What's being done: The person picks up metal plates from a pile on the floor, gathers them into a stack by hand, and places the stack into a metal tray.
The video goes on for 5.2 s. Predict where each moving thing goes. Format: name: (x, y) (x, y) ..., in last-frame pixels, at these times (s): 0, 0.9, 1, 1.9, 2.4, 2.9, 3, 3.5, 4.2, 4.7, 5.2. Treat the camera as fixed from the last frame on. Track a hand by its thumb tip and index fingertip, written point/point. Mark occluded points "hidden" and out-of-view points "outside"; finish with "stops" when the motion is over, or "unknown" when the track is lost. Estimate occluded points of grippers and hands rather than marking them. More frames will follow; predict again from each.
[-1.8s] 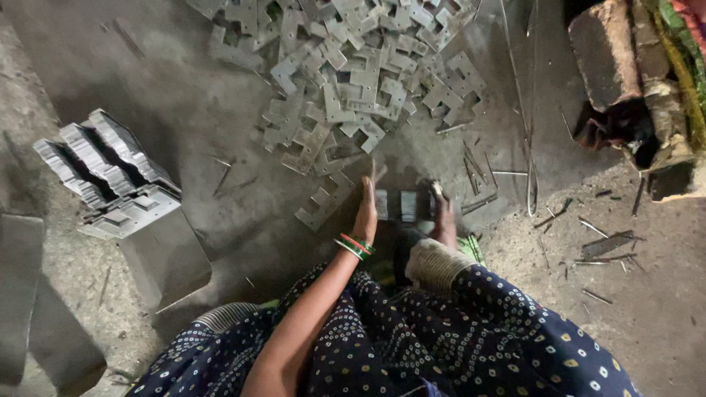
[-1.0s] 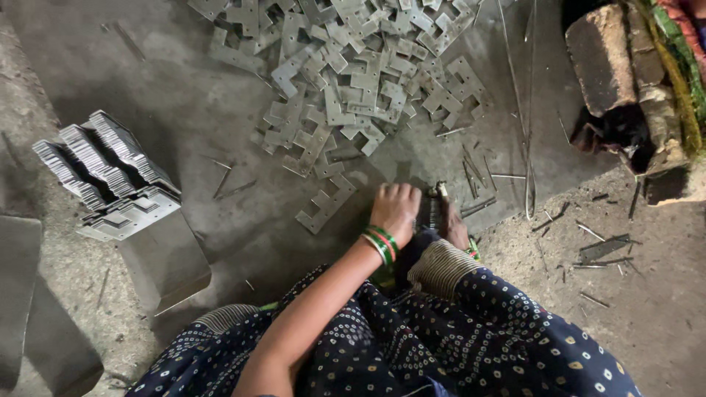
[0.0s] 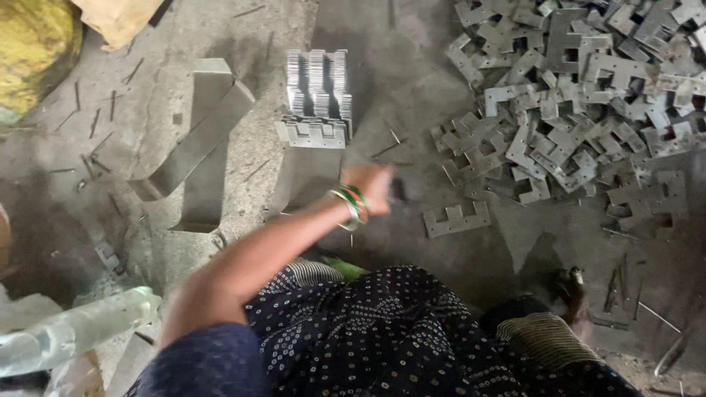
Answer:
small stack of notched metal plates: (386, 191) (302, 139) (299, 140) (307, 136) stops
long bent wire rake: (693, 329) (693, 329) (693, 329) (691, 203) (657, 60) (531, 197) (535, 208) (502, 169) (623, 182) (627, 151) (608, 240)
left hand: (380, 205)/(383, 182) (298, 169)/(305, 128) (297, 174)/(307, 131) (320, 225)/(325, 203) (310, 236)/(315, 214) (324, 224)/(332, 198) (330, 220)/(336, 195) (333, 223)/(339, 199) (342, 220)/(349, 194) (343, 227)/(352, 202) (387, 220)/(398, 196)
right hand: (485, 269)/(504, 241) (517, 293)/(537, 267) (515, 295)/(536, 271) (637, 278)/(652, 278) (608, 142)/(630, 123) (496, 300)/(519, 281) (507, 312)/(528, 294) (532, 260)/(538, 238) (613, 259)/(630, 246) (574, 235)/(606, 217) (567, 317)/(598, 301)

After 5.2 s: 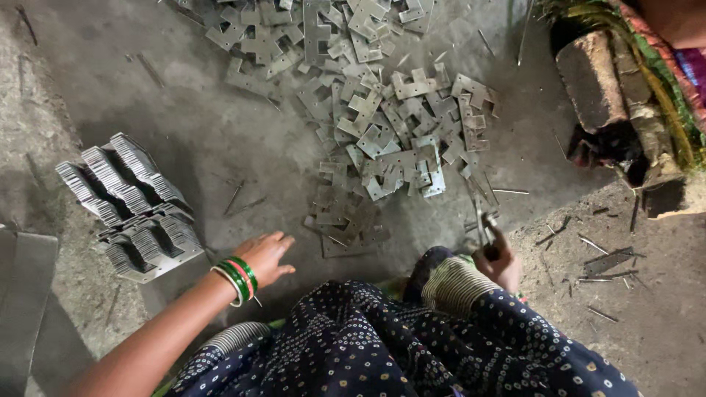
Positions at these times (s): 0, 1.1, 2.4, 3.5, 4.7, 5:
long bent wire rake: (468, 176) (512, 113) stops
gathered bunch of notched metal plates: hidden (320, 186) (350, 201) (358, 200) (378, 177) (379, 180)
left hand: (292, 271)/(289, 241) (335, 185)/(315, 181) (351, 186)/(350, 170) (334, 181)/(344, 176) (346, 152)/(373, 153) (366, 159)/(380, 164)
right hand: (477, 253)/(489, 226) (398, 174)/(397, 140) (417, 168)/(417, 156) (491, 124)/(506, 89) (459, 130)/(461, 108) (468, 122)/(472, 111)

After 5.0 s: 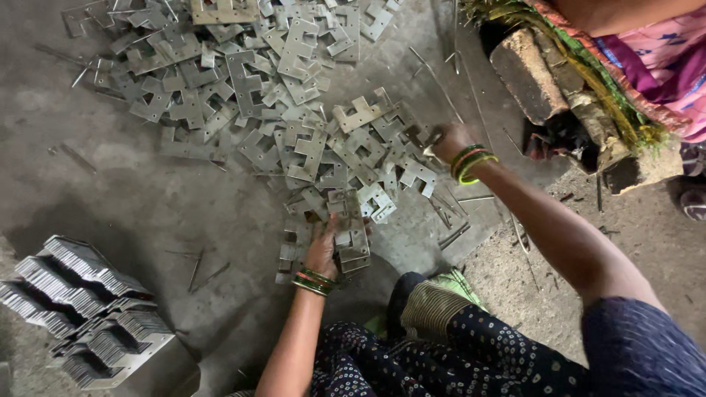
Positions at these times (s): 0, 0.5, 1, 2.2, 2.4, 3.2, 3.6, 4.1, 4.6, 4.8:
gathered bunch of notched metal plates: (350, 232) (348, 233) (345, 241) (322, 247) (316, 250) (309, 256) (310, 256) (315, 256) (306, 265) (307, 247)
left hand: (332, 214)/(348, 212) (317, 211)/(349, 210) (313, 218)/(329, 211) (288, 226)/(315, 219) (280, 231)/(299, 218) (268, 248)/(274, 233) (282, 242)/(300, 232) (284, 246)/(301, 233) (284, 256)/(297, 244) (273, 244)/(294, 225)
right hand: (429, 149)/(431, 137) (412, 175)/(414, 153) (391, 149)/(370, 136) (353, 175)/(344, 170) (346, 175)/(320, 166) (355, 167)/(347, 156) (360, 159)/(361, 136) (370, 153)/(361, 137) (330, 152)/(325, 137) (330, 202)/(322, 185)

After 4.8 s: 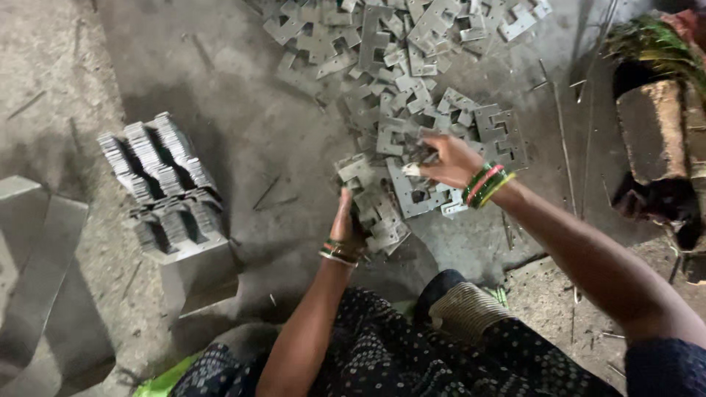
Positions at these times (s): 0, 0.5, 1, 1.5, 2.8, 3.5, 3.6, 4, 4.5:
gathered bunch of notched metal plates: (373, 207) (379, 211) (376, 206) (378, 220) (388, 235) (384, 222) (384, 220) (375, 226) (384, 220)
left hand: (346, 191)/(366, 183) (373, 198)/(384, 195) (376, 198)/(372, 189) (367, 204)/(378, 201) (372, 218)/(382, 219) (355, 193)/(383, 191) (360, 192)/(389, 191) (345, 201)/(361, 195) (375, 205)/(387, 204)
right hand: (415, 172)/(412, 154) (394, 212)/(383, 197) (444, 226)/(449, 204) (458, 181)/(475, 165) (475, 169)/(509, 145) (474, 170)/(507, 148) (472, 166)/(493, 142) (474, 154)/(471, 142) (476, 163)/(471, 142)

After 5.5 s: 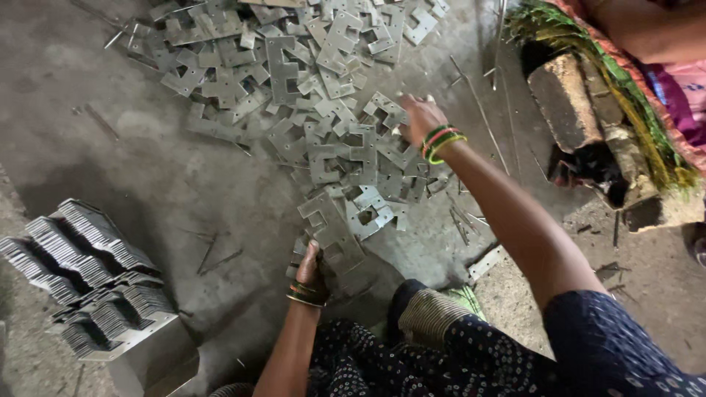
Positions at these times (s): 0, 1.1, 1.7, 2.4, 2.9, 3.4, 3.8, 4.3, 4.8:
small stack of notched metal plates: (116, 322) (116, 322) (116, 322) (116, 322) (116, 322) (116, 322) (116, 322) (116, 322) (98, 299)
gathered bunch of notched metal plates: (332, 237) (323, 251) (273, 250) (267, 286) (260, 289) (272, 279) (224, 307) (137, 348) (120, 325)
left hand: (312, 240)/(333, 230) (303, 261)/(317, 247) (245, 254)/(260, 238) (271, 282)/(242, 265) (179, 309)/(190, 277) (254, 326)/(231, 280) (194, 360)/(169, 314) (120, 394)/(22, 378) outside
right hand: (404, 132)/(400, 102) (374, 162)/(399, 135) (293, 248)/(277, 225) (291, 292)/(278, 253) (288, 291)/(265, 251) (298, 279)/(274, 249) (263, 300)/(238, 277) (169, 356)/(142, 306) (123, 297)/(141, 239)

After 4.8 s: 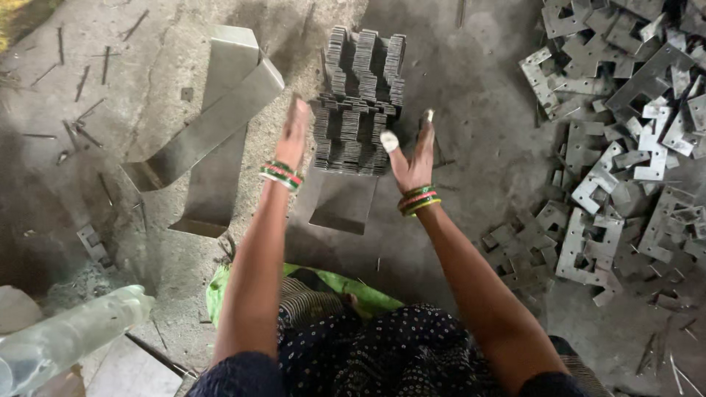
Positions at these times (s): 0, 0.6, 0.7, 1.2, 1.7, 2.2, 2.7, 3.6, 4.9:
left hand: (302, 111)/(293, 100) (285, 72)/(308, 68) (294, 64)/(304, 63) (272, 67)/(314, 51) (298, 63)/(309, 60) (323, 205)/(302, 177) (315, 204)/(300, 165) (311, 171)/(321, 159) (502, 218)/(511, 214)
right hand: (383, 144)/(425, 113) (395, 102)/(420, 89) (388, 98)/(413, 85) (377, 98)/(407, 82) (378, 106)/(409, 78) (382, 224)/(380, 191) (378, 211)/(370, 185) (481, 205)/(491, 186) (600, 256)/(630, 251)

